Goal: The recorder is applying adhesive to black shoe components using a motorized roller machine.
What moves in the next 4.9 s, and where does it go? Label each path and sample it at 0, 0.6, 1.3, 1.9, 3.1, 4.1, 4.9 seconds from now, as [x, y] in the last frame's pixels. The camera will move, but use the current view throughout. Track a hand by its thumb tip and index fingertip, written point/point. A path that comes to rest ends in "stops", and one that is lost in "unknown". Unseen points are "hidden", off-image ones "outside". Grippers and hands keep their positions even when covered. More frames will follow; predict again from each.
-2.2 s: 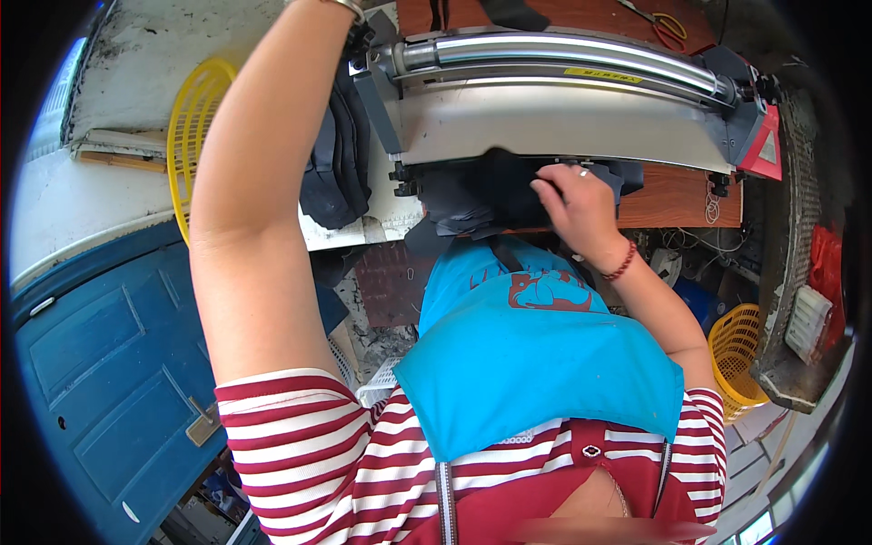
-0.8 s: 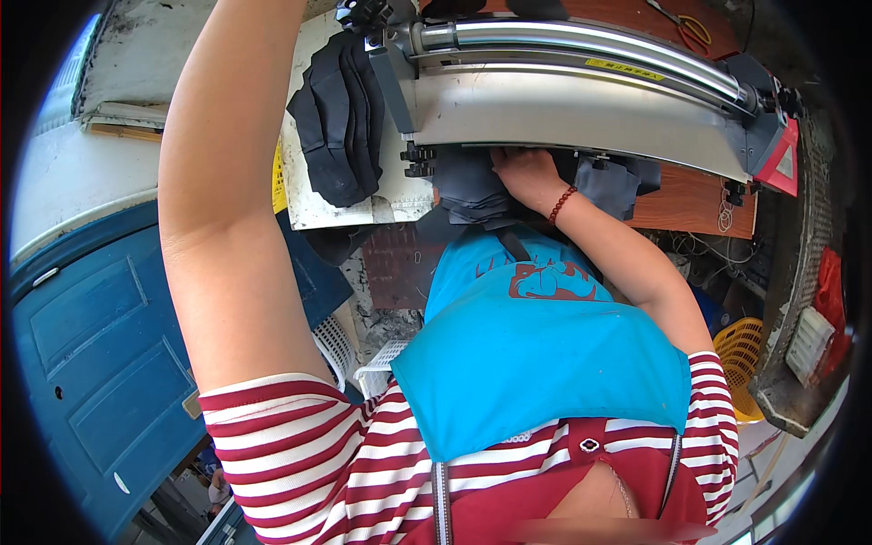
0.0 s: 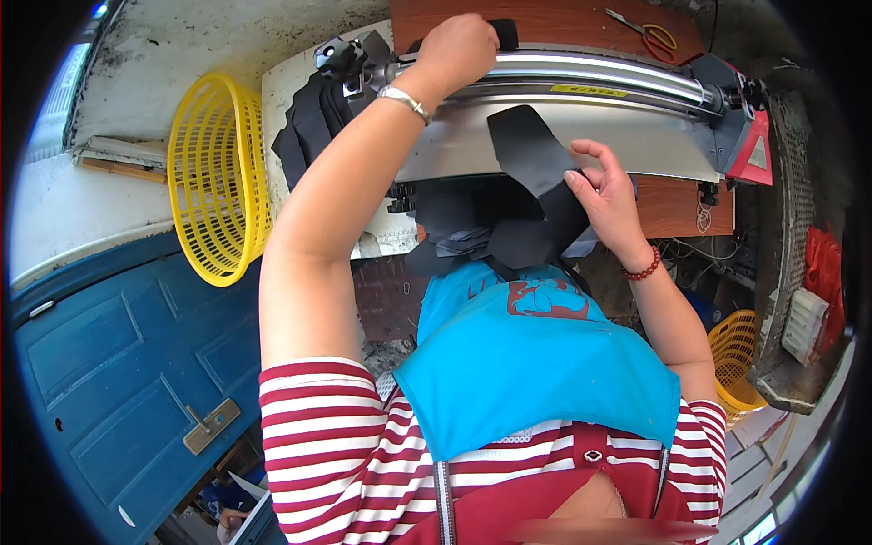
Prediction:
bunch of black shoe pieces: [501, 33] [472, 34] [454, 35] [497, 26] [404, 28] [479, 30] [213, 28]
black shoe piece: [548, 184] [554, 135] [511, 36] hidden hidden hidden hidden
black shoe piece: hidden hidden [481, 204] [554, 147] hidden hidden hidden
black shoe piece: hidden hidden hidden hidden [530, 184] [545, 109] hidden
left hand: [488, 41]/[485, 48] [487, 9]/[477, 14] outside [502, 44]/[483, 50] outside outside [175, 43]/[167, 10]
right hand: [563, 179]/[563, 158] [557, 165]/[562, 156] [485, 228]/[487, 217] [566, 124]/[561, 111] [558, 179]/[559, 169] [528, 218]/[526, 204] [497, 198]/[487, 176]

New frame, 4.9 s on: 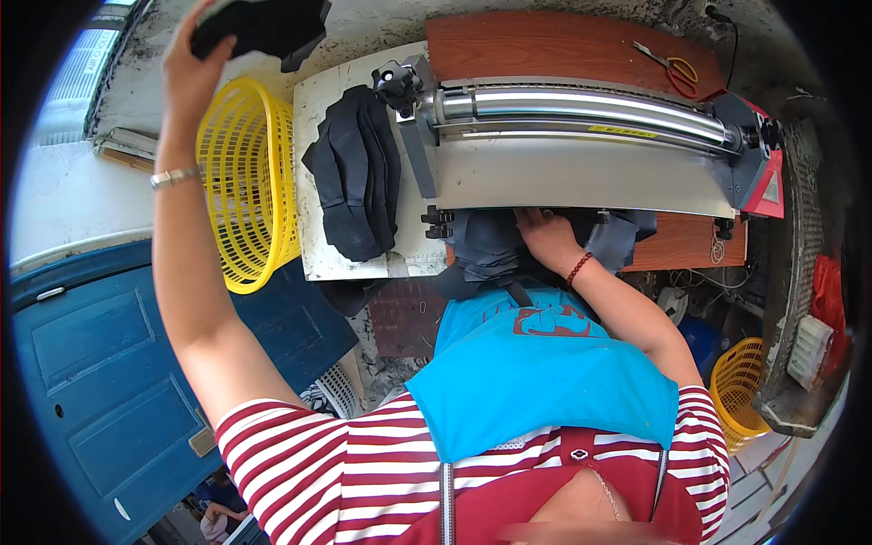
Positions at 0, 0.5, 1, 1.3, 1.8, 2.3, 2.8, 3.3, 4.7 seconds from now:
bunch of black shoe pieces: [266, 27] [347, 170] [352, 178] [352, 178] [352, 178] [352, 178] hidden hidden hidden
black shoe piece: hidden hidden [498, 231] [503, 236] [504, 235] [567, 222] [591, 180] [594, 148] [536, 74]
left hand: [228, 36]/[222, 0] [337, 243]/[346, 227] [464, 259]/[463, 245] [488, 228]/[475, 211] [484, 240]/[483, 234] [543, 167]/[552, 149] [567, 76]/[563, 91] outside outside
right hand: [526, 227]/[519, 205] [525, 226]/[523, 207] [524, 239]/[526, 222] [529, 251]/[527, 237] [520, 239]/[522, 222] [598, 223]/[595, 204] [609, 170]/[615, 162] [518, 233]/[522, 216] [516, 238]/[511, 222]

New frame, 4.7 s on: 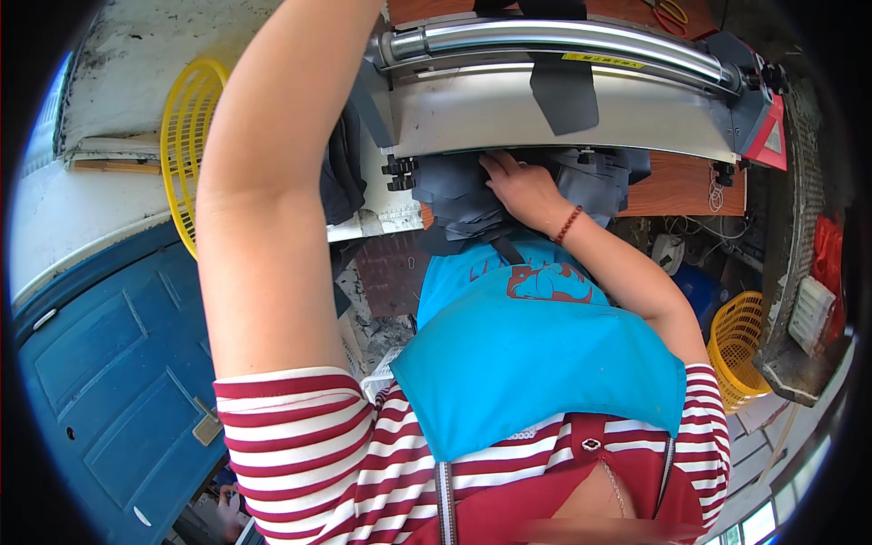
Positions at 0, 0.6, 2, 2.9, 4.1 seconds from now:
black shoe piece: [493, 7] [432, 4] [447, 9] outside [430, 5]
black shoe piece: hidden [459, 183] [535, 9] hidden hidden
black shoe piece: hidden hidden [461, 188] [561, 125] outside
left hand: outside outside outside [514, 16]/[503, 24] outside
right hand: [491, 184]/[484, 168] [489, 185]/[483, 175] [486, 191]/[481, 179] [579, 100]/[573, 93] [470, 174]/[470, 169]

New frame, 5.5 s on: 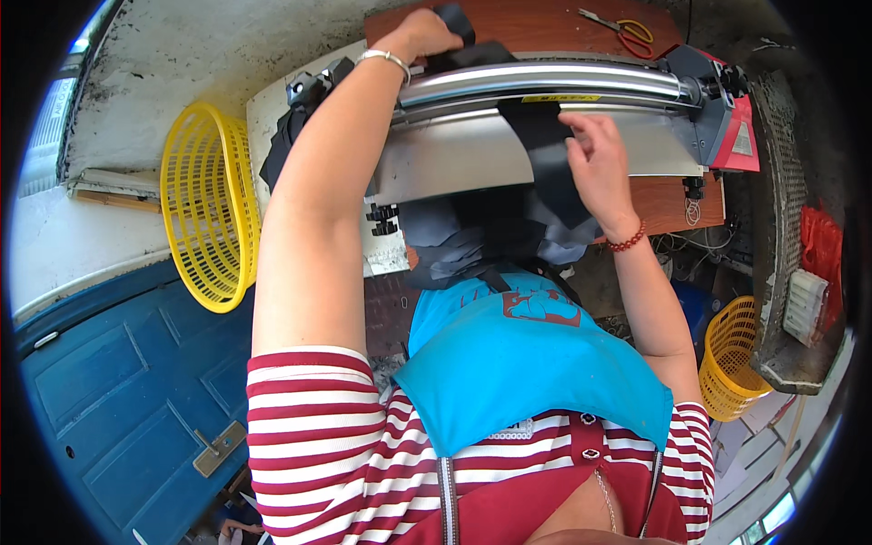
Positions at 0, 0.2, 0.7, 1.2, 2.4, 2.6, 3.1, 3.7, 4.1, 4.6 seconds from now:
black shoe piece: [455, 22] [460, 40] [399, 55] [420, 45] [478, 47] [461, 49] [411, 28] [501, 42] [503, 45] [460, 44]
black shoe piece: [549, 157] [561, 131] [561, 131] hidden hidden hidden hidden hidden hidden hidden
black shoe piece: hidden hidden [437, 217] [446, 231] [546, 139] [546, 139] hidden hidden hidden hidden
black shoe piece: hidden hidden hidden hidden hidden hidden [475, 221] [540, 191] [532, 166] [539, 145]
left hand: [463, 45]/[446, 50] outside outside outside outside outside outside [492, 60]/[479, 69] [498, 58]/[478, 72] [473, 9]/[461, 20]
right hand: [570, 141]/[560, 120] [535, 207]/[519, 193] [457, 206]/[456, 199] [466, 223]/[464, 218] [497, 221]/[498, 202] [475, 215]/[471, 199] [489, 230]/[482, 217] [572, 170]/[565, 154] [553, 156]/[549, 147] [517, 220]/[513, 211]

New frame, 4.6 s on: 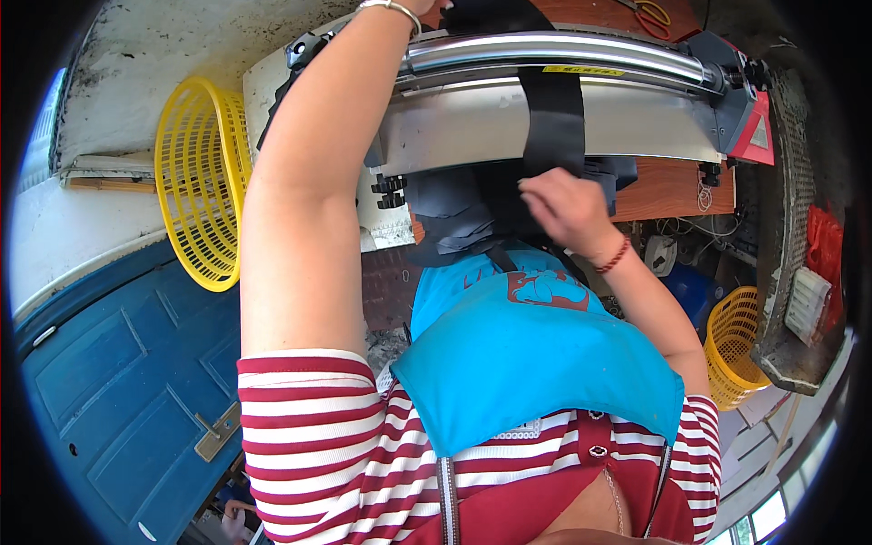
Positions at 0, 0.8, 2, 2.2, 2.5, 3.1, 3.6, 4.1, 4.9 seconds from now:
black shoe piece: [466, 14] [435, 18] [485, 8] [461, 15] [450, 8] [199, 31] [291, 160] stops
black shoe piece: hidden [447, 195] [554, 131] [548, 112] [548, 112] hidden hidden hidden hidden
left hand: outside outside [478, 5]/[465, 8] outside outside [161, 51]/[151, 10] [291, 217]/[296, 201] [309, 231]/[305, 206] [404, 226]/[421, 195]
right hand: [529, 198]/[525, 188] [474, 177]/[478, 173] [586, 135]/[589, 123] [513, 202]/[512, 190] [478, 193]/[471, 166] [478, 181]/[477, 176] [478, 182]/[477, 176] [482, 192]/[487, 189] [469, 195]/[470, 181]

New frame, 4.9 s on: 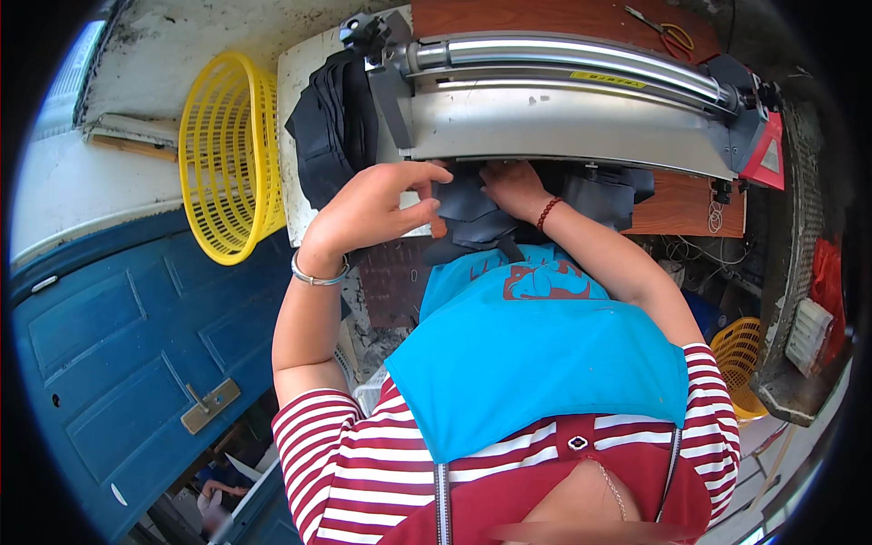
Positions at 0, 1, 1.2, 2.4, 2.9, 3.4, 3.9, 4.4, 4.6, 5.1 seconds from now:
black shoe piece: [466, 193] [572, 128] [576, 123] [513, 18] [515, 28] [510, 27] [506, 26] [491, 20] [486, 14] outside
black shoe piece: hidden hidden hidden [567, 217] [489, 197] [568, 164] [575, 126] [569, 73] [569, 73] hidden
black shoe piece: hidden hidden hidden hidden hidden hidden hidden [491, 190] [495, 188] [544, 162]
left hand: [425, 206]/[444, 179] [547, 28]/[535, 39] outside outside [504, 11]/[486, 12] [527, 33]/[505, 41] [518, 13]/[510, 20] outside outside outside
right hand: [487, 192]/[489, 179] [598, 119]/[604, 107] [521, 211]/[521, 196] [600, 193]/[597, 184] [509, 191]/[506, 185] [596, 145]/[594, 135] [592, 141]/[595, 130] [526, 197]/[536, 174] [525, 199]/[532, 181] [567, 179]/[573, 162]

